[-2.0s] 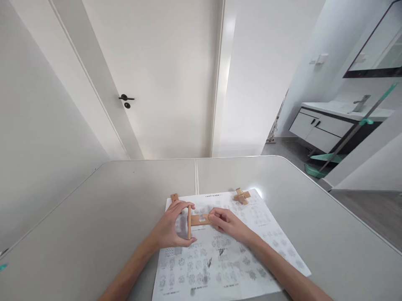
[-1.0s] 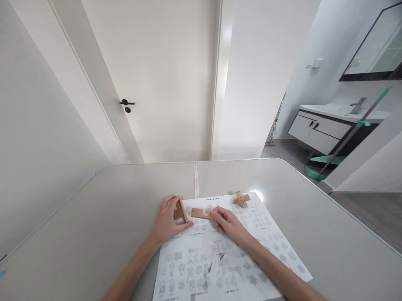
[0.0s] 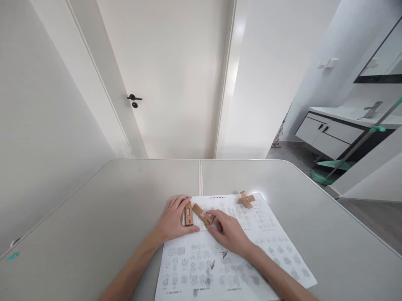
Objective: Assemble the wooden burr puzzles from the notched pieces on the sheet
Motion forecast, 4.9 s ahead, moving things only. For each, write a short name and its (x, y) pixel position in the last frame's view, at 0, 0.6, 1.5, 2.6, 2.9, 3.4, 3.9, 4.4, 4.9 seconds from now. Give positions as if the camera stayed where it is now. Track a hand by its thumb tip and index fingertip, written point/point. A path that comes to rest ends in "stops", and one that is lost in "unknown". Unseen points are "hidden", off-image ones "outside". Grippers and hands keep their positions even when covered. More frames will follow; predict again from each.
flat brown wooden piece with central slot: (188, 214) (187, 217) (185, 215) (181, 208) (181, 209) (180, 206) stops
flat brown notched wooden piece: (202, 215) (198, 219) (191, 213) (186, 205) (186, 206) (188, 201) stops
pale notched wooden block: (246, 200) (246, 200) (246, 200) (245, 199) (241, 198) (210, 218) (204, 217) (205, 221) (206, 229)
pale notched wooden block: (246, 200) (246, 200) (246, 200) (245, 199) (241, 198) (211, 216) (204, 215) (204, 220) (205, 228)
pale notched wooden block: (247, 200) (247, 200) (247, 200) (245, 199) (241, 198) (210, 218) (204, 218) (204, 220) (207, 228)
left hand: (198, 231)/(194, 201) (199, 237)/(198, 203) (198, 227)/(195, 201) (190, 210)/(185, 195) (190, 211)/(187, 196) (206, 228)/(205, 207) (207, 227)/(204, 208) (209, 234)/(206, 211) (210, 246)/(209, 219)
right hand: (210, 226)/(206, 216) (210, 230)/(199, 220) (210, 228)/(202, 220) (233, 199)/(241, 196) (231, 199)/(236, 198) (218, 224)/(221, 229) (217, 215)/(210, 216) (214, 220)/(212, 224) (215, 230)/(208, 231)

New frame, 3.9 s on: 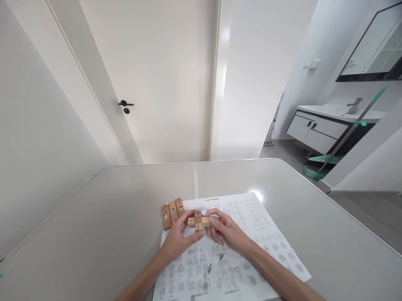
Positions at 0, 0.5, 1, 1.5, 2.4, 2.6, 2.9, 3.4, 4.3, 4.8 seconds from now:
pale notched wooden block: (199, 222) (200, 226) (201, 234) (201, 234) (201, 226) (200, 226) (188, 215) (196, 223) (201, 228) (197, 223)
pale notched wooden block: (199, 219) (199, 224) (200, 232) (198, 229) (204, 224) (206, 226) (210, 221) (206, 225) stops
pale notched wooden block: (199, 222) (199, 225) (202, 232) (200, 229) (200, 224) (200, 224) (191, 213) (196, 217) (201, 222) (209, 208)
left hand: (202, 231)/(199, 212) (205, 238)/(201, 215) (207, 250)/(205, 223) (206, 248)/(202, 224) (205, 235)/(205, 222) (204, 232)/(205, 225) (189, 213)/(194, 214) (200, 232)/(197, 211) (204, 240)/(201, 214) (203, 234)/(198, 211)
right hand: (211, 218)/(205, 220) (209, 223)/(207, 228) (210, 234)/(204, 235) (204, 233)/(207, 229) (202, 241)/(202, 215) (205, 239)/(199, 219) (209, 231)/(207, 209) (203, 238)/(205, 217) (210, 223)/(207, 227) (219, 208)/(214, 213)

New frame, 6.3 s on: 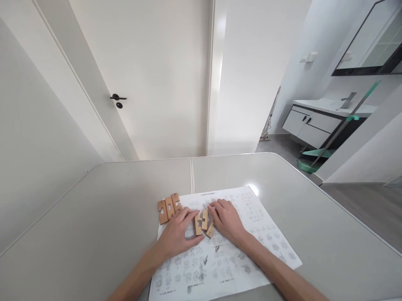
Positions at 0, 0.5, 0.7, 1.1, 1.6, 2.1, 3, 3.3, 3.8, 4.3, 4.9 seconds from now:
pale notched wooden block: (198, 224) (198, 226) (198, 226) (196, 228) (188, 229) (173, 230) stops
pale notched wooden block: (205, 219) (204, 226) (204, 226) (202, 227) (194, 228) (178, 231) (178, 235) stops
pale notched wooden block: (211, 229) (211, 231) (210, 231) (208, 229) (200, 228) (184, 232) (184, 235) stops
left hand: (201, 236)/(202, 214) (207, 246)/(205, 212) (209, 248)/(207, 211) (210, 247)/(207, 211) (201, 243)/(201, 217) (184, 248)/(188, 224) (161, 198)/(158, 204) (158, 195)/(156, 204) (161, 197)/(159, 204) stops
right hand: (211, 207)/(210, 212) (206, 210)/(208, 219) (208, 207)/(204, 212) (209, 205)/(204, 210) (207, 208)/(204, 211) (206, 209)/(204, 213) (205, 212)/(204, 216) stops

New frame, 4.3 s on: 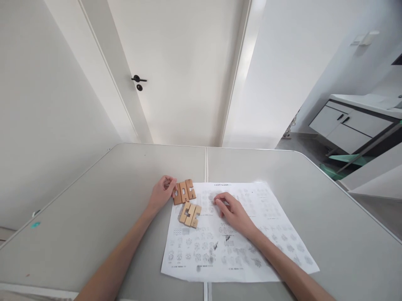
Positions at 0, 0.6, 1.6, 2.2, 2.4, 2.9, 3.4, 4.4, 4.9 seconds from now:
flat brown notched wooden piece: (177, 194) (177, 194) (193, 177) (213, 181) (221, 185) stops
flat brown wooden piece with central slot: (184, 191) (184, 191) (195, 182) (212, 187) (218, 192) (213, 197) stops
flat brown notched wooden piece: (190, 189) (190, 189) (199, 185) (215, 194) (223, 199) (220, 202) stops
pale notched wooden block: (185, 212) (185, 212) (185, 212) (185, 212) (186, 212) (189, 212) (183, 199) hidden hidden
pale notched wooden block: (190, 215) (190, 215) (190, 215) (190, 215) (191, 214) (192, 212) (187, 198) hidden hidden
pale notched wooden block: (196, 217) (196, 217) (196, 217) (196, 217) (196, 215) (197, 213) (194, 198) (190, 200) (187, 199)
left hand: (178, 179)/(174, 184) (175, 178)/(173, 184) (196, 186)/(189, 188) (211, 193)/(206, 193) (221, 196)/(215, 194) (202, 222)/(202, 199) (194, 203)/(192, 191) (194, 201)/(198, 192) (192, 200)/(192, 196)
right hand: (218, 200)/(216, 203) (218, 199)/(216, 202) (219, 198)/(217, 202) (231, 188)/(227, 191) (235, 187)/(232, 188) (231, 190)/(229, 191) (230, 191)/(228, 192) stops

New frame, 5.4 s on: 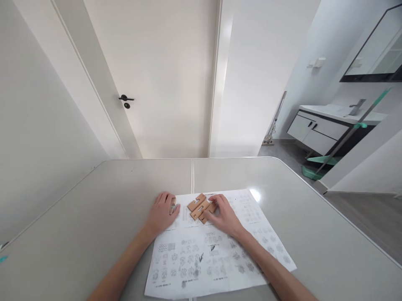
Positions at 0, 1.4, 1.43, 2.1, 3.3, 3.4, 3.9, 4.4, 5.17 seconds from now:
flat brown wooden piece with central slot: (200, 210) (204, 206) (204, 206) (209, 209) (198, 193) (201, 194) (203, 195) (209, 201) (208, 199)
flat brown notched wooden piece: (207, 214) (215, 212) (215, 212) (224, 188) (207, 197) (209, 197) (210, 200) (205, 199) (203, 197)
left hand: (178, 205)/(177, 202) (201, 205)/(197, 204) (202, 206)/(198, 206) (209, 211)/(206, 213) (199, 202)/(201, 189) (200, 203)/(202, 189) (198, 206)/(206, 190) (205, 209)/(215, 196) (202, 209)/(205, 203)
right hand: (208, 211)/(209, 203) (218, 216)/(221, 210) (218, 216)/(222, 211) (233, 188)/(234, 198) (216, 197)/(209, 199) (215, 198)/(209, 200) (211, 200)/(208, 210) (212, 202)/(212, 213) (210, 203)/(205, 211)

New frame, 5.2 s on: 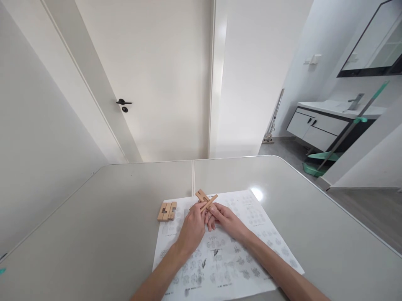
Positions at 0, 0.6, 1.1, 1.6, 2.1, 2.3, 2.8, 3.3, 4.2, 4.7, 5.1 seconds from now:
flat brown notched wooden piece: (200, 204) (199, 203) (198, 206) (192, 202) (186, 208) (183, 201) (198, 197) (204, 204) (208, 217) (207, 216) (219, 196)
flat brown wooden piece with central slot: (209, 202) (215, 197) (216, 196) (217, 195) (214, 197) (214, 197) (215, 197) (215, 200) (207, 214) (204, 212) (221, 194)
flat brown notched wooden piece: (205, 200) (213, 192) (213, 191) (216, 190) (213, 192) (213, 192) (213, 194) (209, 197) (208, 210) (207, 213) (219, 193)
left hand: (204, 212)/(207, 206) (203, 209)/(202, 199) (198, 209)/(195, 211) (190, 195)/(191, 200) (189, 196)/(190, 205) (192, 196)/(193, 203) (198, 199)/(202, 206) (197, 201)/(201, 203) (205, 206)/(208, 214) unknown
right hand: (212, 207)/(207, 215) (219, 199)/(213, 207) (219, 199)/(213, 206) (221, 197)/(216, 203) (218, 199)/(213, 205) (219, 199)/(213, 205) (217, 199)/(213, 206) (216, 205)/(215, 212) (210, 226)/(209, 237) (207, 228)/(209, 240) (220, 199)/(219, 208)

